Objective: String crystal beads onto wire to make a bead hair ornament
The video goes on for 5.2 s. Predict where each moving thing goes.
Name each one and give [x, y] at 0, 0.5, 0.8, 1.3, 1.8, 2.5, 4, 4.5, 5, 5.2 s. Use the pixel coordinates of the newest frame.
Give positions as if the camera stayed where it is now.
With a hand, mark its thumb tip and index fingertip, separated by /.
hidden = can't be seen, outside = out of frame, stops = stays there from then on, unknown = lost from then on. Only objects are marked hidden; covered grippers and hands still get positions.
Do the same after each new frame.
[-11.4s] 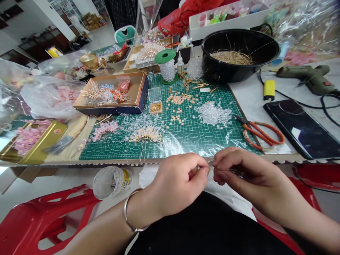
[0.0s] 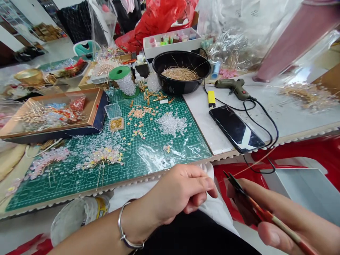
thin gold wire length: [252, 164] [241, 165] hidden hidden hidden hidden hidden hidden hidden hidden
left hand: [216, 183]/[216, 198] [220, 194]/[216, 210] [204, 173]/[207, 188] [172, 132]/[183, 139] [187, 185]/[194, 191] [160, 131]/[163, 136] [141, 134]/[141, 138] [146, 136]/[146, 139] [169, 187]/[168, 190] [171, 190]/[168, 193]

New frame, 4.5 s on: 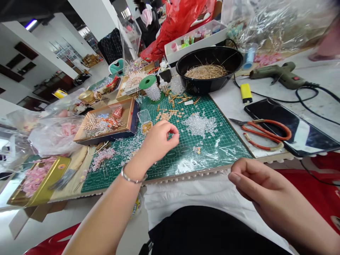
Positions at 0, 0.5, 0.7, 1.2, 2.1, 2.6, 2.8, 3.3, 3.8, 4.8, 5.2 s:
thin gold wire length: hidden hidden hidden [219, 200] [219, 193] [222, 192] [224, 192] [227, 191] [223, 195] [223, 194] [219, 187]
small clear crystal bead: hidden hidden hidden hidden hidden hidden hidden [216, 176] [211, 186] [219, 191] hidden
left hand: [177, 137]/[176, 140] [209, 187]/[207, 191] [211, 191]/[208, 193] [214, 191]/[211, 195] [214, 199]/[218, 196] [188, 133]/[189, 137] [189, 133]/[188, 138] [219, 180]/[214, 183] [214, 188]/[208, 190] [221, 189]/[221, 192] [207, 177]/[210, 179]
right hand: [227, 172]/[234, 185] [227, 196]/[234, 216] [225, 199]/[236, 221] [226, 207]/[227, 222] [214, 192]/[216, 201] [225, 177]/[232, 188] [222, 178]/[231, 187] [232, 192]/[239, 206] [231, 200]/[238, 211] [232, 197]/[235, 206] [220, 186]/[224, 201]

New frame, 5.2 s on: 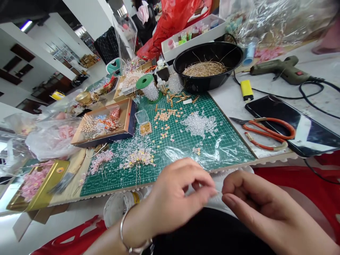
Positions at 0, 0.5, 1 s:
thin gold wire length: [220, 193] [223, 187] [230, 194]
left hand: [208, 182]/[211, 184] [182, 129]/[184, 134] [213, 170]/[203, 169]
right hand: [221, 192]/[226, 208] [228, 184]/[237, 202] [234, 193]/[241, 207]

